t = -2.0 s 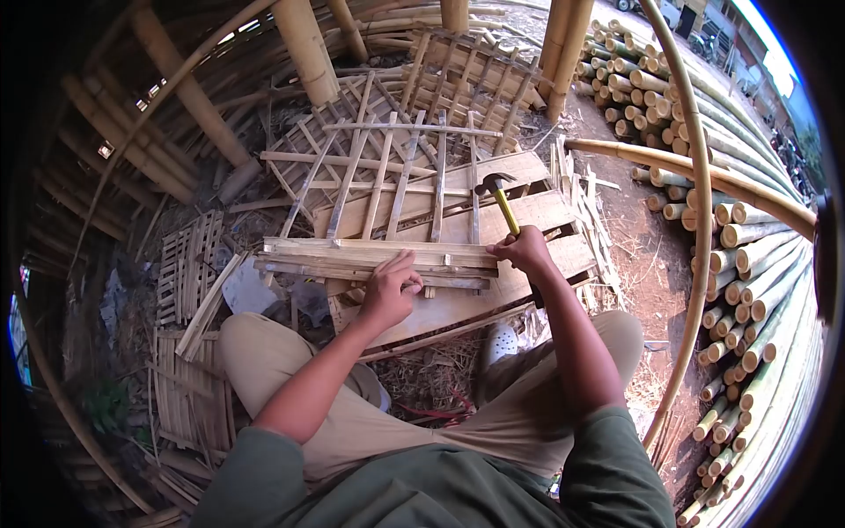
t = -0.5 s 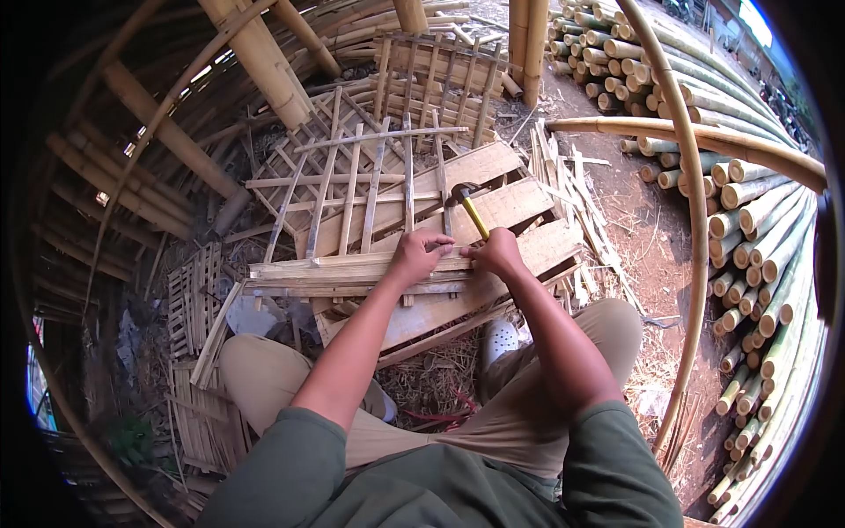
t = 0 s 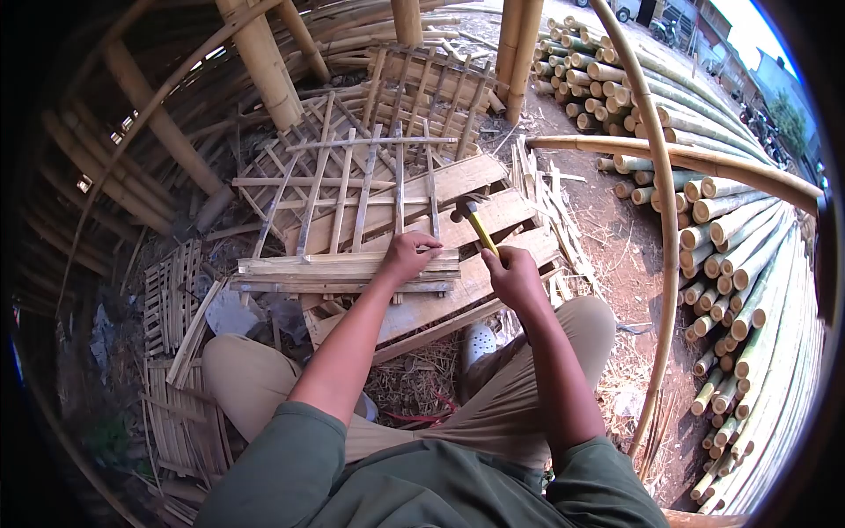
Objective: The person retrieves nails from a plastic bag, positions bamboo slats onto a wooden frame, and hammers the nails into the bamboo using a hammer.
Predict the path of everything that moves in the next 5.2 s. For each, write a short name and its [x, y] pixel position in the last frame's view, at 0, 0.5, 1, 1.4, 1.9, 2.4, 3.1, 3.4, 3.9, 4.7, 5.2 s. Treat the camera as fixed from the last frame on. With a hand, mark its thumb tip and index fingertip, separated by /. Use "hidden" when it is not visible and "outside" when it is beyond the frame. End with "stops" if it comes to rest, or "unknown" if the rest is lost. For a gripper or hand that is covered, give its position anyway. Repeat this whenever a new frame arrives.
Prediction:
claw hammer with yellow and black handle: [483, 236] [466, 262] [465, 256] [464, 256] [465, 252] [467, 268] [466, 268] [467, 269] [468, 268] [471, 251] [461, 264]
left hand: [440, 252]/[439, 245] [439, 254]/[437, 249] [438, 253]/[433, 253] [440, 254]/[433, 256] [439, 253]/[433, 253] [440, 253]/[433, 252] [399, 241]/[409, 220] [394, 232]/[388, 210] [388, 234]/[379, 212] stops
right hand: [485, 251]/[495, 269] [471, 278]/[474, 263] [469, 275]/[474, 288] [469, 272]/[474, 286] [469, 272]/[474, 286] [472, 282]/[478, 298] [470, 284]/[477, 298] [472, 284]/[479, 298] [472, 284]/[477, 297] [468, 271]/[476, 283] [465, 283]/[475, 296]

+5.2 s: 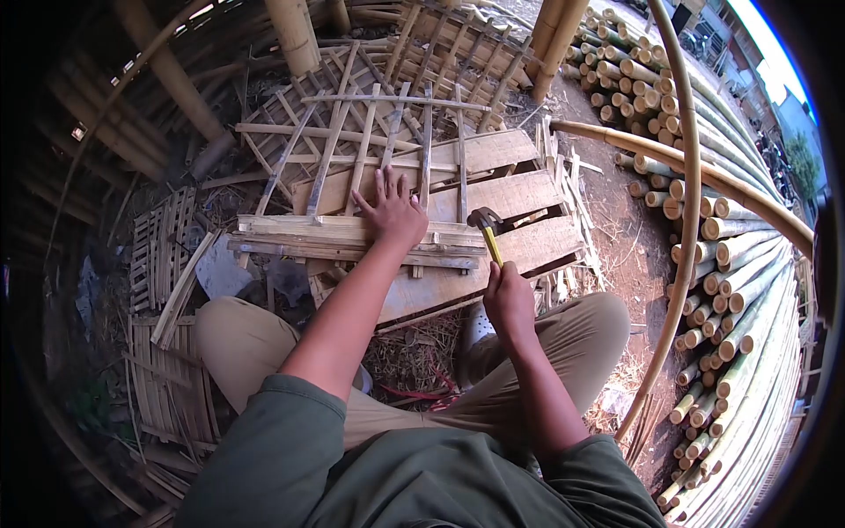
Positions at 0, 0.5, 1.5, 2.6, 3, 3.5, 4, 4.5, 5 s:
claw hammer with yellow and black handle: [491, 244] [515, 236] [515, 247] [490, 241] [492, 242] [494, 235] [490, 211] [479, 206] [498, 212]
right hand: [494, 265]/[501, 279] [505, 254]/[510, 267] [505, 260]/[512, 267] [501, 252]/[509, 263] [494, 260]/[503, 275] [498, 256]/[508, 266] [473, 229]/[490, 238] [468, 220]/[477, 233] [476, 228]/[492, 243]

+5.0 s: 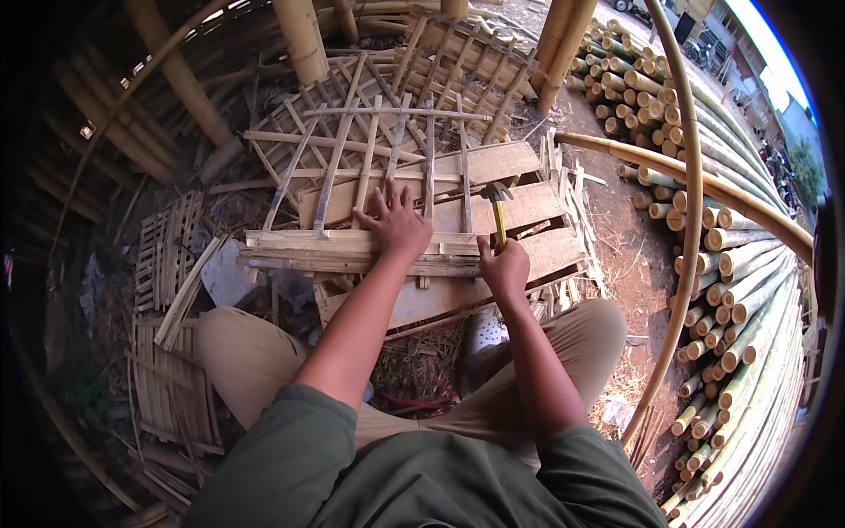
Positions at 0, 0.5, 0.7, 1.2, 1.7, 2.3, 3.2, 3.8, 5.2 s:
claw hammer with yellow and black handle: [500, 224] [501, 226] [515, 201] [496, 168] [491, 187] [491, 177] [494, 179] [490, 185] [481, 178]
bamboo slat lattice frame: [371, 198] [374, 196] [372, 186] [356, 180] stops
left hand: [412, 213]/[406, 185] [412, 213]/[404, 187] [413, 196]/[405, 178] [412, 181]/[395, 162] stops
right hand: [478, 239]/[494, 255] [476, 261]/[499, 259] [483, 231]/[505, 228] [481, 199]/[497, 196] [493, 201]/[503, 216] [493, 191]/[501, 209] [497, 190]/[499, 209] [493, 196]/[497, 214] [484, 194]/[490, 213]

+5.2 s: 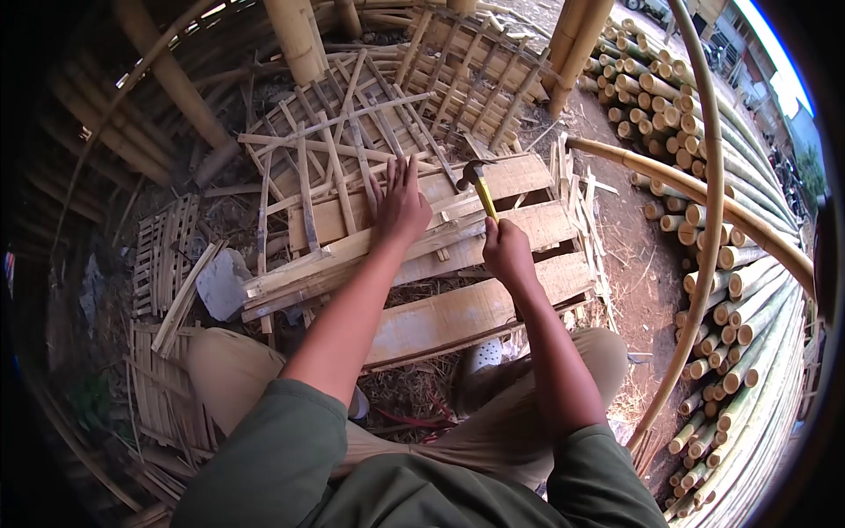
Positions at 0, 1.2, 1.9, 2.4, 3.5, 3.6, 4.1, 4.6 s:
claw hammer with yellow and black handle: [486, 199] [440, 202] [517, 196] [504, 202] [494, 201] [500, 194] [494, 198] [491, 202]
left hand: [415, 189]/[410, 156] [410, 196]/[425, 172] [417, 189]/[396, 166] stops
right hand: [488, 218]/[494, 238] [444, 218]/[451, 232] [520, 200]/[526, 182] [509, 219]/[501, 183] [501, 223]/[495, 185] [503, 220]/[508, 185] [493, 210]/[498, 223] [492, 213]/[497, 229]

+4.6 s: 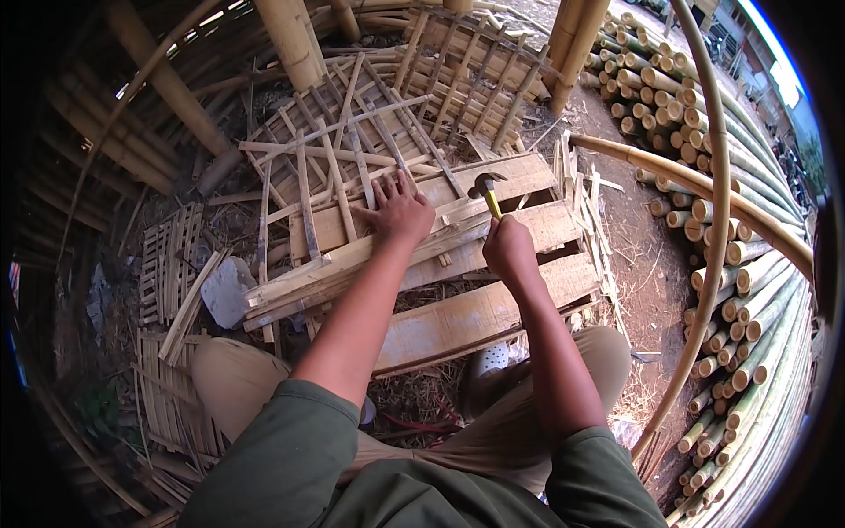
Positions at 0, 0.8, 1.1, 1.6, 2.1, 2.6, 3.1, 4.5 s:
claw hammer with yellow and black handle: [492, 205] [497, 200] [519, 174] [492, 201] [493, 202] [508, 196] [509, 192] [524, 217]
right hand: [494, 217]/[499, 232] [496, 215]/[504, 228] [513, 190]/[517, 205] [491, 215]/[499, 228] [493, 217]/[502, 226] [506, 209]/[510, 227] [505, 209]/[508, 225] [497, 205]/[511, 234]

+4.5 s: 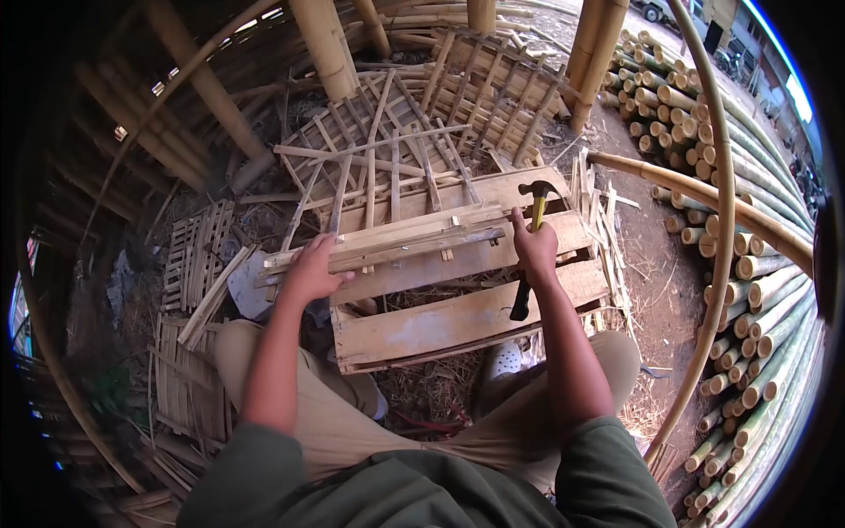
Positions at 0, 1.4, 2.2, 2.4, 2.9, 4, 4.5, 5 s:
left hand: [356, 277]/[333, 233] [285, 240]/[288, 260] [287, 246]/[287, 268] [284, 250]/[284, 272] [299, 262]/[290, 280] [310, 268]/[294, 279] [359, 247]/[338, 225] [447, 217]/[433, 194]
right hand: [512, 210]/[525, 237] [503, 232]/[524, 233] [510, 228]/[529, 222] [513, 231]/[533, 222] [522, 239]/[538, 232] [523, 226]/[538, 229] [521, 231]/[538, 237] [531, 223]/[546, 237]

